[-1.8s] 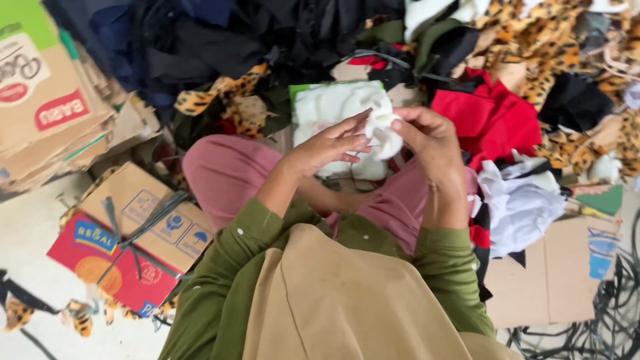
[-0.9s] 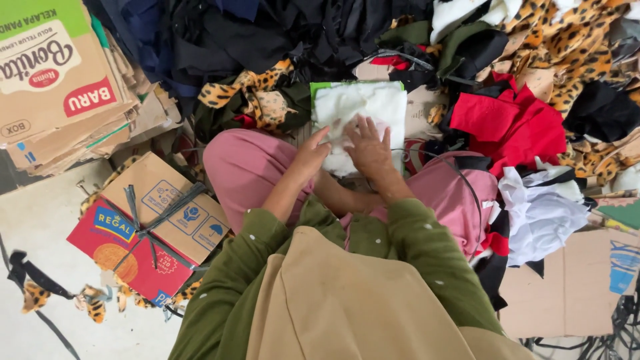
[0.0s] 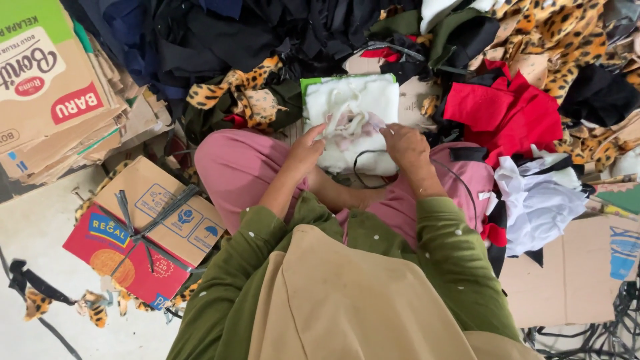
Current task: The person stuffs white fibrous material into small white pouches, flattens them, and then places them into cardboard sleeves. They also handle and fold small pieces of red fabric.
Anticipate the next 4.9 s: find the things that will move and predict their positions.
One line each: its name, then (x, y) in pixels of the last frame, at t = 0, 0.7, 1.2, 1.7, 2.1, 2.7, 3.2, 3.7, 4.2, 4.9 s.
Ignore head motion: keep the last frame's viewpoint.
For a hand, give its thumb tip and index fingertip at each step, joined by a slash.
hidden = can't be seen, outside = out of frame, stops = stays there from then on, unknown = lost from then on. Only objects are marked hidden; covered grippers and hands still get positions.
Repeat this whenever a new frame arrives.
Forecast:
black plastic strap: (425, 158) (419, 170) (446, 220) (499, 206) (480, 207) (454, 189) (435, 183) (440, 163) stops
small white fleece scrap: hidden hidden hidden hidden hidden (447, 180) (479, 154) (361, 112) (344, 119) (346, 119)
bunch of white fabric scraps: (537, 203) (537, 203) (537, 203) (542, 214) (512, 200) (484, 191) (464, 185) stops
bunch of black fabric scraps: hidden hidden hidden hidden (615, 207) (469, 180) stops
left hand: (324, 143)/(326, 125) (322, 145)/(326, 129) (335, 148)/(337, 134) (466, 203)/(482, 184) (469, 214)/(493, 198) (440, 178)/(445, 166) (410, 178)/(416, 167) (304, 131)/(306, 118) (307, 146)/(304, 125) (315, 166)/(327, 146)
right hand: (385, 130)/(388, 128) (383, 135)/(384, 125) (438, 193)/(443, 184) (534, 224)/(595, 234) (537, 204)/(572, 192) (468, 194)/(472, 184) (491, 158)/(504, 155) (378, 107)/(378, 107) (359, 137)/(369, 118) (325, 154)/(333, 133)

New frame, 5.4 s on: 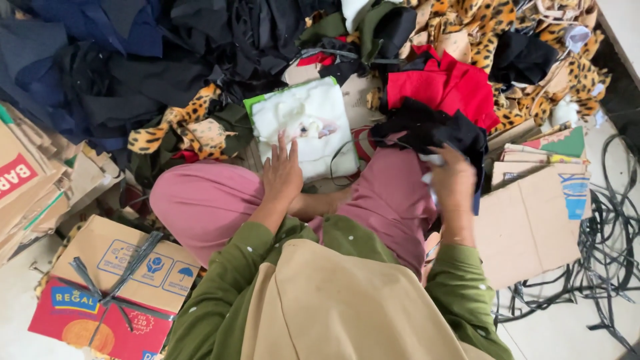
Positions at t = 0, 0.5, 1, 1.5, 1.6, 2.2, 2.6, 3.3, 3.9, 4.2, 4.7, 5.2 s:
white fleece strip: hidden (451, 164) (446, 156) (452, 150) (456, 147) (503, 117) (428, 128) (428, 128) (439, 110) (366, 74) (284, 124) (295, 128)
bunch of white fabric scraps: (432, 165) (488, 158) (496, 156) (494, 158) (497, 157) (501, 161) (492, 151) (485, 172) stops
bunch of black fabric scraps: (440, 135) (422, 125) (422, 125) (422, 125) (422, 125) (425, 123) (406, 136) stops
left hand: (293, 168)/(294, 141) (295, 168)/(297, 142) (298, 164)/(298, 141) (298, 163)/(298, 139) (299, 162)/(299, 139) (299, 162)/(300, 138) (299, 160)/(300, 139) (301, 162)/(301, 141) (293, 161)/(293, 141) (289, 155)/(290, 131) (288, 167)/(285, 140) (285, 176)/(287, 155)
right hand: (430, 163)/(432, 147) (509, 165)/(514, 153) (443, 155)/(446, 151) (443, 161)/(465, 146) (454, 154)/(466, 150) (529, 119)/(531, 107) (453, 157)/(469, 143) (447, 200)/(444, 193) (451, 121)/(451, 113) (388, 88)/(391, 79) (295, 166)/(292, 124) (292, 161)/(285, 138)

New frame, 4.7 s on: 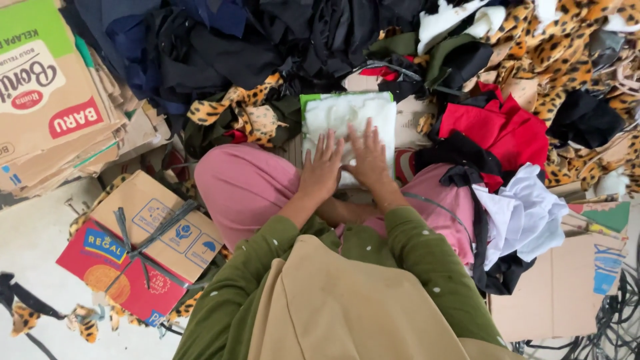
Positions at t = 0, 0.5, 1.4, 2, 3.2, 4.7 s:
white fleece strip: (352, 125) (357, 131) (369, 160) hidden hidden hidden
bunch of white fabric scraps: (522, 214) (522, 214) (522, 214) (522, 214) (522, 214) (551, 234)
crumpled white fabric piece: hidden hidden (556, 212) (375, 178) (365, 162) (383, 173)
left hand: (338, 168)/(341, 141) (330, 175)/(337, 155) (415, 199)/(423, 169) (342, 176)/(344, 157) (343, 181)/(337, 153) (458, 231)/(487, 209)
right hand: (342, 167)/(350, 126) (339, 162)/(337, 138) (557, 211)/(555, 208) (403, 149)/(390, 148) (372, 179)/(379, 157) (500, 217)/(536, 210)

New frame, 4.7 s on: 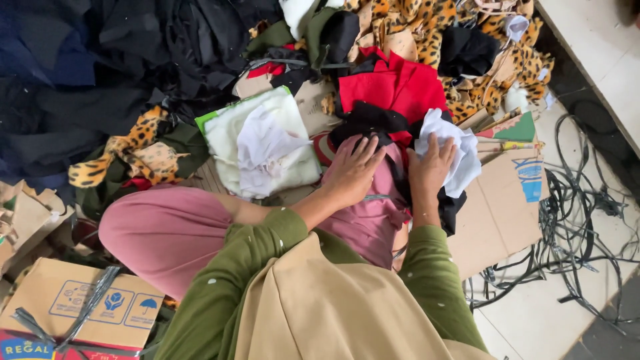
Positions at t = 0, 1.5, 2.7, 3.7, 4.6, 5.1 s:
bunch of white fabric scraps: (450, 150) (400, 140) (252, 140) (247, 132) (257, 132) (257, 132)
bunch of black fabric scraps: (372, 125) (385, 111) (379, 126) stops
small white fabric strip: hidden hidden (366, 163) (366, 163) (389, 163) (374, 170)
left hand: (369, 178)/(384, 148) (326, 162)/(327, 150) (211, 161)/(208, 149) (249, 179)/(240, 153) (294, 173)/(289, 145) (362, 180)/(372, 154)
right hand: (408, 152)/(434, 134) (363, 149)/(368, 129) (272, 111)/(270, 118) (243, 149)/(247, 128) (397, 168)/(404, 158) (371, 179)/(375, 171)

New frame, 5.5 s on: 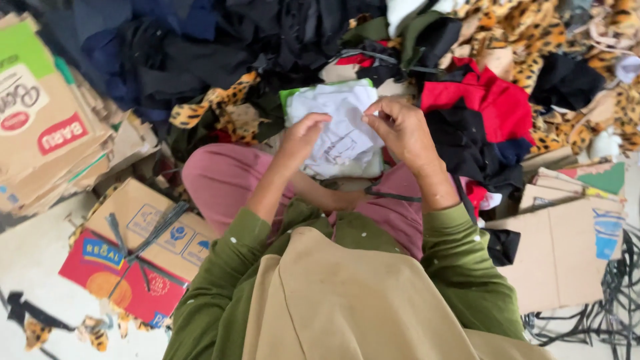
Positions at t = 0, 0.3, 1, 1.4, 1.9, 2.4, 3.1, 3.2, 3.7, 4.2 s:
small white fabric strip: (360, 108) (330, 132) hidden hidden hidden hidden hidden hidden hidden hidden
square white fabric piece: (490, 201) (490, 201) (490, 201) (490, 201) (501, 202) (512, 202) (324, 134) (322, 134) (334, 130) (323, 122)
left hand: (320, 127)/(331, 118) (284, 137)/(289, 122) (309, 158)/(318, 136) (337, 151)/(345, 121) (437, 179)/(462, 155) (415, 164)/(427, 140) (286, 121)/(283, 103) (276, 123)/(273, 105) (302, 127)/(302, 107) (279, 123)/(276, 106)
right hand: (364, 120)/(365, 111) (332, 164)/(332, 159) (317, 142)/(320, 119) (346, 140)/(346, 118) (503, 195)/(521, 189) (525, 203)/(535, 201) (346, 109)/(343, 107) (342, 110)/(344, 110) (351, 107)/(355, 107) (322, 101)/(328, 97)

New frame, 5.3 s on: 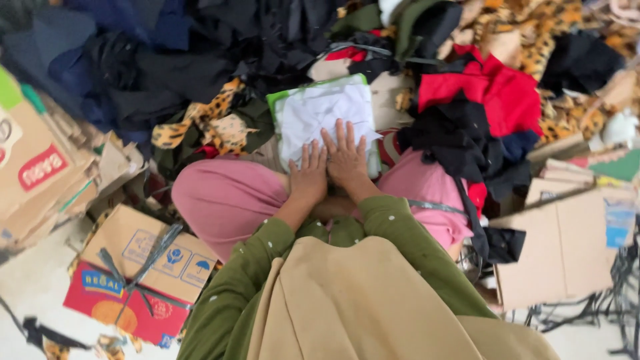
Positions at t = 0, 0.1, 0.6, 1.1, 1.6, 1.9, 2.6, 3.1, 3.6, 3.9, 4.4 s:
oblong white fleece scrap: hidden hidden hidden (519, 200) (363, 141) (334, 144) (319, 163) (298, 123) (295, 116) (285, 75) (302, 116)
left hand: (319, 174)/(324, 148) (328, 174)/(332, 144) (441, 201)/(486, 179) (441, 192)/(458, 163) (355, 161)/(353, 128) (326, 155)/(321, 127) (282, 153)/(277, 132) (299, 157)/(296, 134) (290, 152)/(283, 130) (281, 153)/(276, 129) (281, 154)/(273, 127)
right hand: (328, 153)/(323, 130) (334, 152)/(331, 127) (497, 196)/(501, 186) (529, 194)/(533, 188) (369, 132)/(376, 129) (340, 127)/(346, 127) (316, 147)/(311, 140) (309, 107)/(307, 106) (313, 143)/(323, 126) (287, 85)/(293, 61) (338, 131)/(338, 119)

